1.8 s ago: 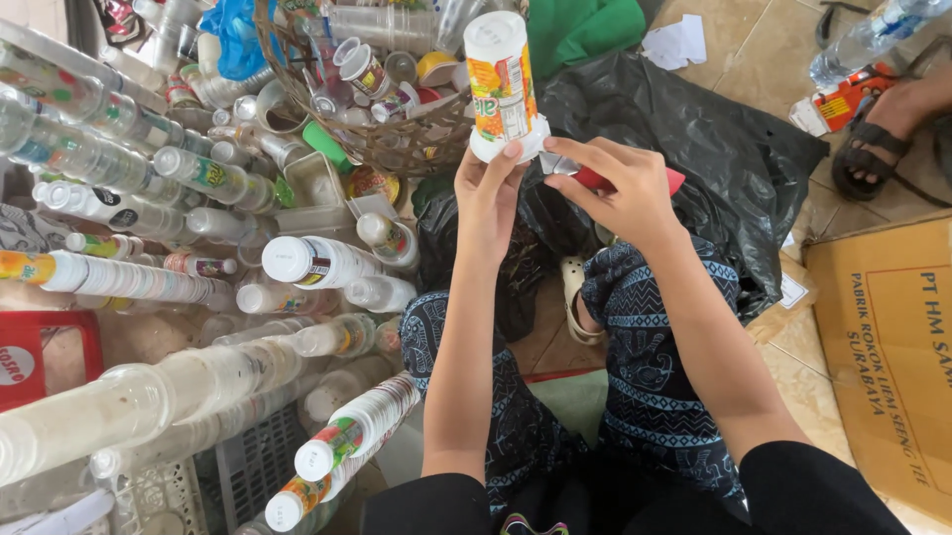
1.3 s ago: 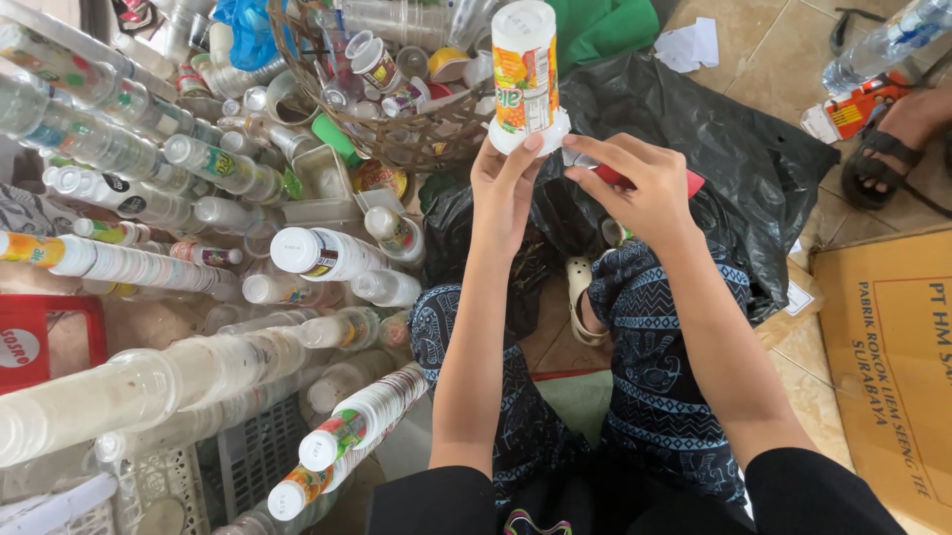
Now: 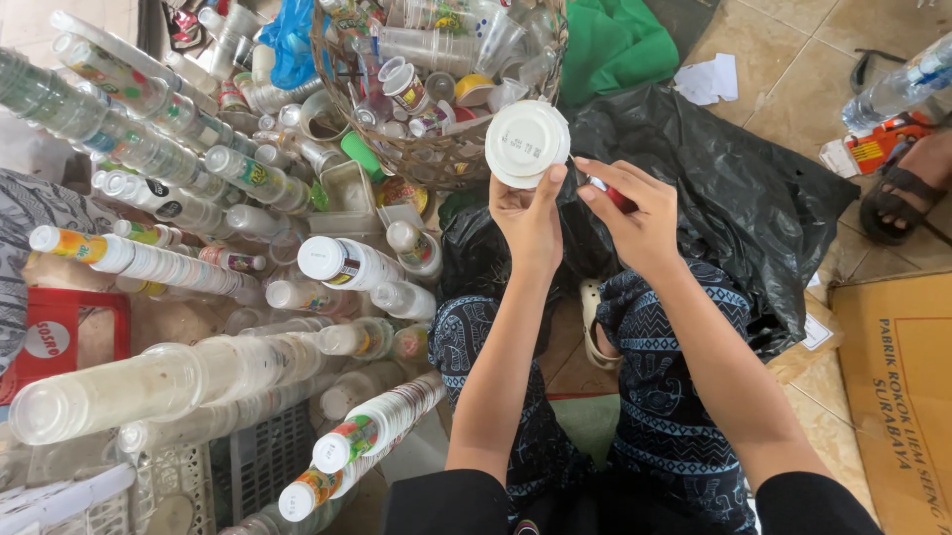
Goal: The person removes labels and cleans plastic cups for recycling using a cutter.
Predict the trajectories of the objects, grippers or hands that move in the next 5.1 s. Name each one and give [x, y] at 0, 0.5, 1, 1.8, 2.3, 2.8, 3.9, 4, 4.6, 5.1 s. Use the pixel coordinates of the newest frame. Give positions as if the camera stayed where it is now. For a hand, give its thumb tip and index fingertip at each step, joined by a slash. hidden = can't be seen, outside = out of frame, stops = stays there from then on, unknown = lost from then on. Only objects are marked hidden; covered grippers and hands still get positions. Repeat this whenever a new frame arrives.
white cup with orange label: [527, 144] [532, 142] [527, 208] [500, 249] [484, 272] [496, 273] [503, 310] [507, 316] [521, 308] [527, 306]
red box cutter: [607, 190] [625, 199] [629, 244] [617, 295] [575, 315] [573, 320] [567, 347] [569, 342] [589, 347] [606, 351]
left hand: [557, 171]/[524, 145] [564, 172]/[534, 144] [556, 243]/[526, 213] [525, 284]/[501, 267] [474, 314]/[481, 294] [484, 313]/[483, 291] [527, 347]/[508, 310] [535, 350]/[515, 313] [551, 321]/[546, 298] [550, 339]/[533, 302]
right hand: [581, 193]/[582, 159] [615, 177]/[636, 114] [586, 237]/[584, 218] [576, 275]/[579, 276] [537, 297]/[529, 281] [528, 315]/[529, 284] [554, 363]/[562, 342] [566, 358]/[574, 343] [572, 330]/[579, 341] [629, 336]/[596, 335]

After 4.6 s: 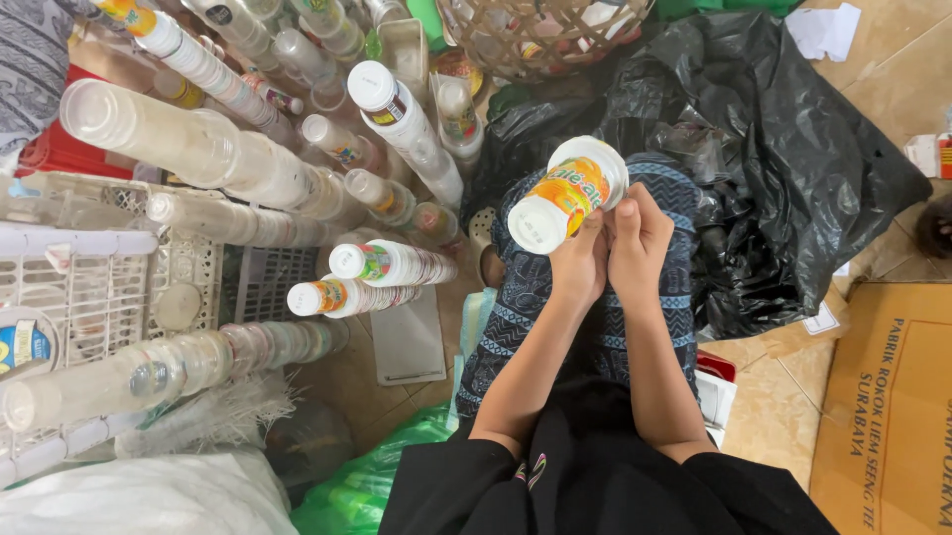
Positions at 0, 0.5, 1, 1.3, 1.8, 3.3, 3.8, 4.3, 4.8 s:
white cup with orange label: [567, 195] [583, 178] [624, 280] [658, 286] [580, 103] [513, 179] [528, 162] [531, 153] [529, 151]
red box cutter: [636, 224] [653, 230] [716, 278] [739, 319] outside [623, 152] [638, 148] [645, 143] [642, 139]
left hand: [594, 213]/[593, 193] [597, 212]/[587, 180] [625, 309]/[586, 280] [649, 325]/[613, 287] [583, 174]/[582, 130] [567, 191]/[574, 175] [571, 187]/[577, 170] [565, 178]/[583, 172] [568, 173]/[577, 165]
right hand: [626, 201]/[622, 227] [686, 214]/[646, 216] [659, 268]/[660, 259] [692, 297]/[684, 285] outside [584, 180]/[607, 150] [602, 194]/[624, 154] [598, 180]/[623, 146] [598, 171]/[624, 142]

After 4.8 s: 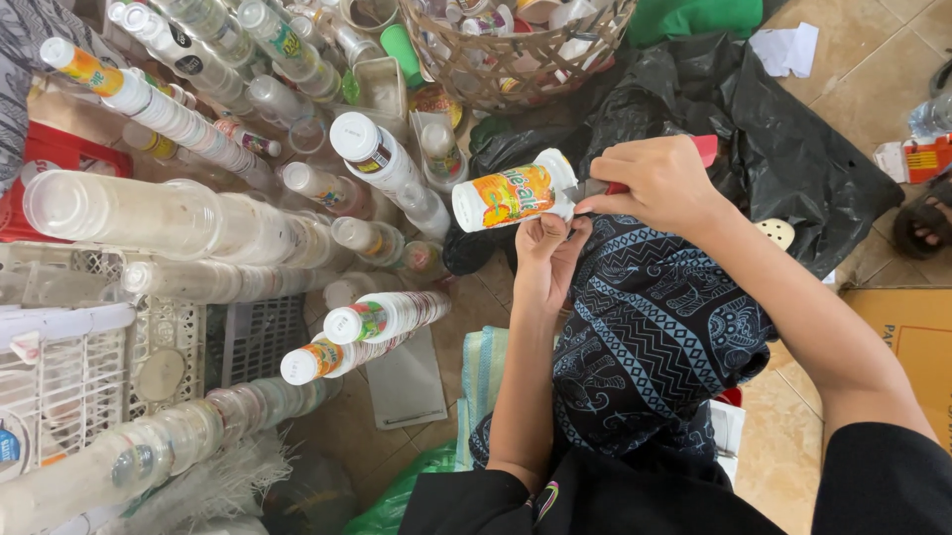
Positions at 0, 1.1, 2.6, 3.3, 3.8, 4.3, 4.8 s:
white cup with orange label: [513, 193] [528, 186] [517, 190] [497, 194] [521, 180] [500, 188] [541, 200]
red box cutter: [625, 177] [615, 168] [622, 183] [609, 179] [620, 156] [605, 171] [618, 160]
left hand: [555, 213]/[562, 203] [556, 209]/[545, 189] [550, 217]/[553, 192] [529, 217]/[520, 192] [535, 216]/[534, 190] [531, 219]/[517, 194] [562, 226]/[555, 192]
right hand: [585, 210]/[607, 181] [581, 187]/[579, 172] [586, 210]/[604, 183] [561, 216]/[582, 183] [602, 157]/[615, 152] [565, 194]/[578, 171] [587, 174]/[599, 156]

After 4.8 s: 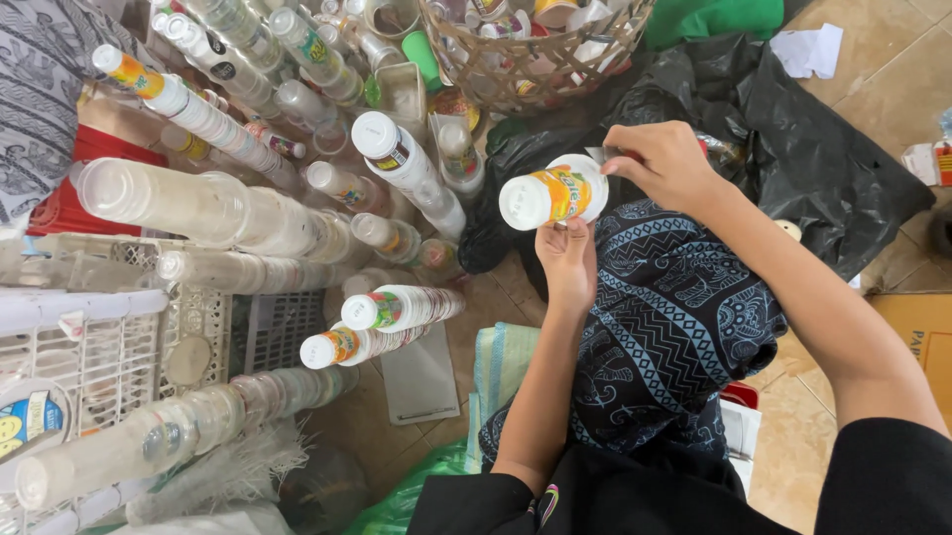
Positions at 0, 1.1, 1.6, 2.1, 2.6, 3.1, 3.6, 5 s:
white cup with orange label: [553, 195] [547, 178] [531, 176] [537, 178] [531, 180] [524, 189] stops
red box cutter: [631, 156] [636, 162] [660, 130] [625, 168] [617, 184] [623, 187] [622, 184] [633, 178]
left hand: [574, 220]/[568, 188] [556, 212]/[547, 180] [532, 212]/[530, 181] [535, 211]/[541, 183] [555, 207]/[542, 181] [566, 211]/[557, 198] [571, 215]/[564, 209] [571, 216]/[562, 201]
right hand: [599, 169]/[612, 152] [595, 176]/[594, 170] [608, 135]/[620, 132] [585, 189]/[585, 165] [589, 205]/[616, 190] [591, 220]/[603, 188] [586, 225]/[601, 188] [601, 222]/[616, 182]

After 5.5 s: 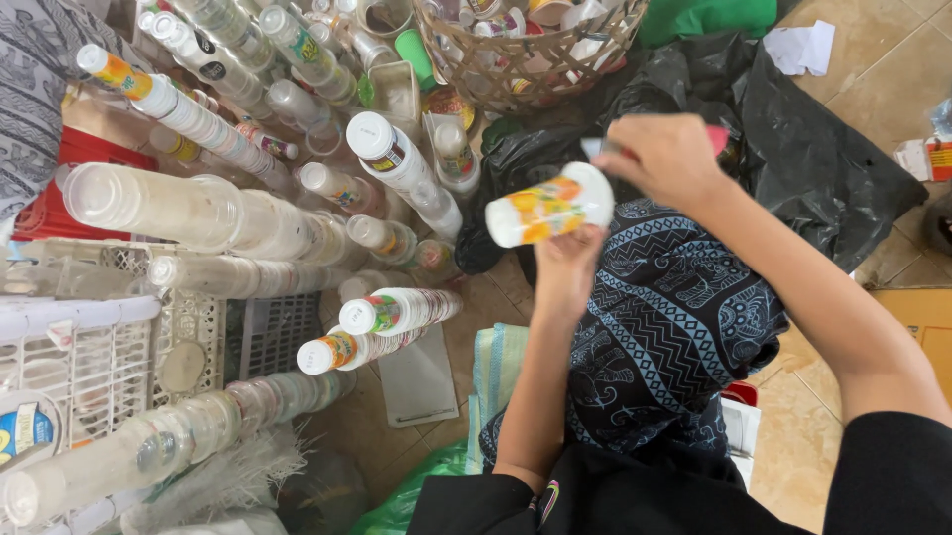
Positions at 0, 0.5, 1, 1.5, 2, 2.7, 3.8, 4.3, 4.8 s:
white cup with orange label: [549, 207] [532, 207] [544, 208] [546, 204] [459, 189] [327, 352] stops
red box cutter: [643, 147] [640, 182] [637, 168] [643, 157] [549, 172] [381, 303] [524, 116] [744, 150] [748, 262]
large black plastic bag: [773, 141] [773, 141] [773, 141] [773, 141] [773, 141] [773, 141] [773, 141] [773, 141] [794, 155]
left hand: [601, 231]/[580, 200] [578, 219]/[559, 193] [587, 222]/[564, 195] [588, 216]/[549, 183] [497, 215]/[445, 186] [361, 330]/[318, 340] [414, 355]/[383, 358] [553, 274]/[554, 269] [674, 211]/[682, 206]
right hand: [594, 167]/[620, 149] [606, 225]/[623, 189] [611, 185]/[637, 167] [613, 176]/[619, 168] [511, 182]/[523, 193] [363, 330]/[359, 315] [497, 129]/[493, 112] [718, 154]/[724, 149] [736, 237]/[742, 223]

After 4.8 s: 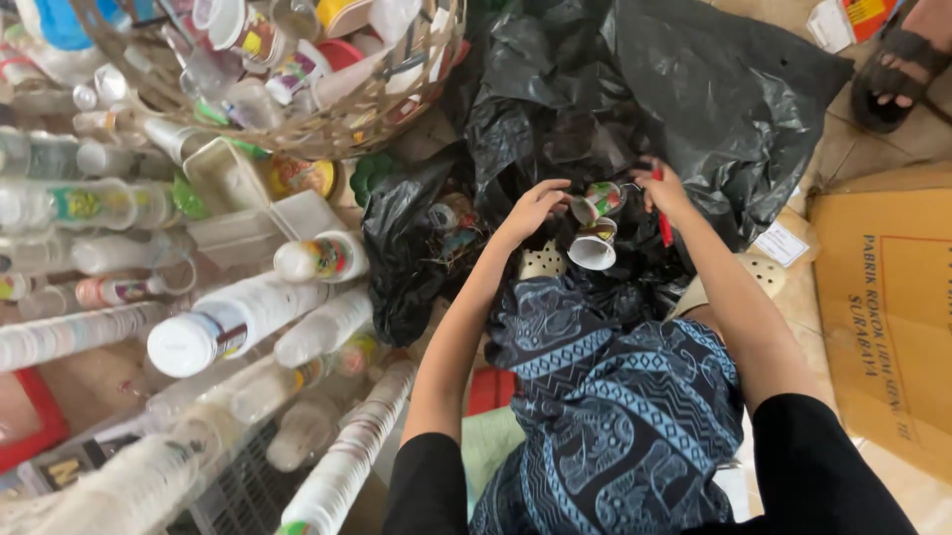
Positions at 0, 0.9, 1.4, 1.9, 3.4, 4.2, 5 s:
red box cutter: [660, 201] [660, 103] [640, 126] [618, 151] [378, 532] [435, 476] [443, 473]
large black plastic bag: [647, 119] [612, 112] [606, 122] [590, 127] stops
cup with purple label: hidden hidden hidden [563, 146] [324, 421] [321, 453] [319, 479]
left hand: [560, 193]/[567, 180] [505, 97]/[514, 71] [495, 124]/[492, 101] [467, 178]/[478, 159] [294, 424]/[307, 384] [300, 461]/[277, 416] [312, 496]/[277, 435]
right hand: [639, 180]/[641, 157] [652, 95]/[652, 86] [560, 139]/[558, 133] [576, 136]/[579, 135] outside/[306, 509] [394, 519]/[408, 477] [402, 517]/[425, 479]

